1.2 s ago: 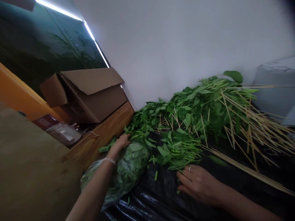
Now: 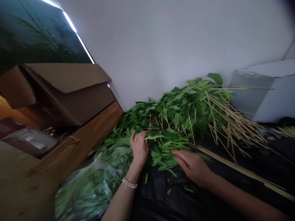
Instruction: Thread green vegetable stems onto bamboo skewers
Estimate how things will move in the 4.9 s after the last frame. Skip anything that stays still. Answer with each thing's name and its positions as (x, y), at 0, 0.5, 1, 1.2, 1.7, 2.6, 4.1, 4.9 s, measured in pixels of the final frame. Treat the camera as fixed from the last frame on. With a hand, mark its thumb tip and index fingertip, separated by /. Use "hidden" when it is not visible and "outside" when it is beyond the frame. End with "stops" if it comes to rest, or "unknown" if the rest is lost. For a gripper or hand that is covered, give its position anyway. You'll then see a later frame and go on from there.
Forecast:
small bunch of green stems: (146, 139) (155, 154) (148, 146) (150, 146) (151, 145) (165, 148) hidden hidden
large loose green leaf: hidden hidden hidden (172, 184) (180, 209) stops
left hand: (145, 139)/(148, 134) (156, 150)/(160, 147) (146, 143)/(150, 140) (146, 143)/(151, 140) (148, 143)/(153, 138) (165, 147)/(167, 140) (149, 140)/(152, 137) (152, 144)/(154, 139)
right hand: (177, 159)/(172, 154) (174, 157)/(171, 143) (175, 155)/(175, 160) (172, 181)/(177, 188) (173, 177)/(180, 188) (176, 155)/(177, 155) (180, 147)/(179, 148) (181, 149)/(182, 151)

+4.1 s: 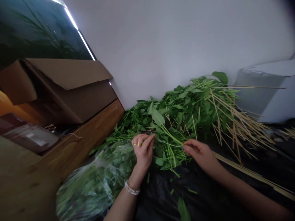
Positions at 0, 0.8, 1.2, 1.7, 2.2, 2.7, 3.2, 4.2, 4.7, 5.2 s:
leafy green stem: (167, 132) (164, 134) (164, 137) (164, 140) (166, 136) (165, 142) (165, 144) (168, 143) (170, 150) (164, 147)
left hand: (152, 139)/(154, 136) (155, 143)/(157, 138) (157, 141)/(159, 138) (158, 141)/(160, 139) (141, 137)/(143, 135) (161, 146)/(165, 139) (159, 144)/(162, 144) (167, 148)/(170, 144) (169, 152)/(170, 151) (134, 132)/(137, 133)
right hand: (183, 146)/(182, 148) (185, 149)/(185, 151) (184, 151)/(184, 153) (183, 150)/(183, 152) (184, 147)/(184, 149) (184, 150)/(183, 152) (182, 150)/(182, 153) (182, 150)/(182, 152) (182, 154)/(177, 152) (183, 147)/(180, 150)

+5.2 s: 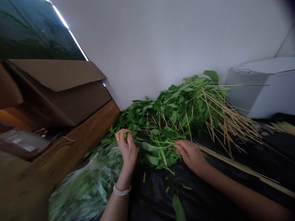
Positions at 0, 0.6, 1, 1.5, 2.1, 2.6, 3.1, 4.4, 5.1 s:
leafy green stem: (159, 147) (169, 149) (166, 153) (158, 153) hidden hidden hidden hidden hidden
leafy green stem: hidden hidden hidden hidden (162, 134) (159, 137) (162, 130) (162, 146) (166, 148)
left hand: (128, 133)/(132, 134) (170, 153)/(171, 149) (169, 152)/(169, 155) (144, 139)/(146, 138) (146, 139)/(144, 136) (165, 153)/(168, 142) (155, 144)/(155, 144) (137, 136)/(140, 137) (165, 151)/(166, 145)
right hand: (178, 146)/(175, 148) (177, 152)/(175, 156) (173, 152)/(174, 160) (169, 163)/(165, 162) (179, 142)/(178, 140) (181, 139)/(179, 138) (186, 134)/(186, 135) (177, 143)/(178, 146) (176, 151)/(173, 149)

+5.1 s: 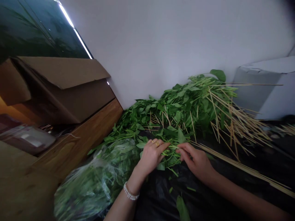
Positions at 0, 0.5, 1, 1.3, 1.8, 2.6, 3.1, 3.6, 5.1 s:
leafy green stem: (170, 147) (166, 157) (168, 155) (171, 157) (161, 162) hidden hidden hidden hidden
leafy green stem: hidden hidden hidden hidden hidden (166, 144) (167, 135) (167, 145) (174, 148)
left hand: (168, 151)/(170, 144) (148, 140)/(152, 143) (175, 157)/(171, 155) (172, 159)/(171, 158) (136, 134)/(141, 133) (159, 143)/(158, 144) (147, 135)/(148, 133) (163, 147)/(166, 142) (177, 148)/(177, 147)
right hand: (181, 151)/(177, 149) (181, 152)/(180, 156) (177, 155)/(173, 148) (179, 156)/(178, 162) (173, 168)/(170, 170) (178, 152)/(173, 148) (182, 141)/(182, 143) (180, 148)/(178, 149) (182, 149)/(180, 151)

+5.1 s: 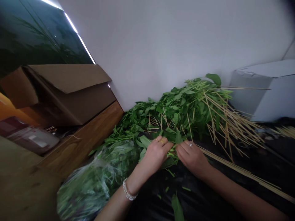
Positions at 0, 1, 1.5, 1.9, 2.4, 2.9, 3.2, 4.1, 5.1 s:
leafy green stem: (171, 149) (173, 148) (159, 151) hidden hidden hidden hidden hidden hidden
handful of leafy greens: hidden hidden (113, 139) (119, 133) (117, 118) (128, 152) (130, 160) (121, 153) (121, 153)
leafy green stem: hidden hidden hidden hidden hidden hidden hidden (122, 125) (163, 132)
left hand: (172, 149)/(173, 148) (177, 157)/(174, 139) (137, 132)/(141, 130) (126, 144)/(131, 134) (115, 125)/(115, 124) (124, 160)/(130, 149) (125, 151)/(129, 151) (133, 130)/(134, 129) (143, 135)/(143, 135)
right hand: (177, 150)/(176, 152) (182, 145)/(180, 147) (169, 180)/(159, 175) (170, 178)/(161, 173) (170, 177)/(162, 171) (170, 177)/(162, 170) (173, 175)/(163, 168) (174, 164)/(166, 159) (179, 141)/(179, 149)

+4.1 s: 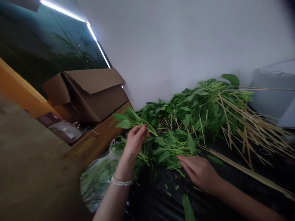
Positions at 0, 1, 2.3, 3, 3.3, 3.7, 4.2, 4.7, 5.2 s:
leafy green stem: (136, 122) (173, 131) (174, 135) (175, 140) (175, 141) (175, 142) (179, 144) (181, 145) (175, 148)
left hand: (146, 128)/(146, 127) (155, 133)/(154, 133) (151, 134)/(154, 134) (177, 148)/(179, 144) (178, 149)/(181, 145) (176, 147)/(178, 143) (182, 152)/(185, 148) (175, 147)/(179, 146) (168, 140)/(171, 134)
right hand: (184, 163)/(176, 158) (191, 141)/(190, 149) (188, 143)/(190, 151) (188, 151)/(185, 152) (189, 152)/(187, 152) (189, 150)/(187, 150) (191, 154)/(189, 158) (192, 147)/(193, 154) (183, 161)/(184, 170)

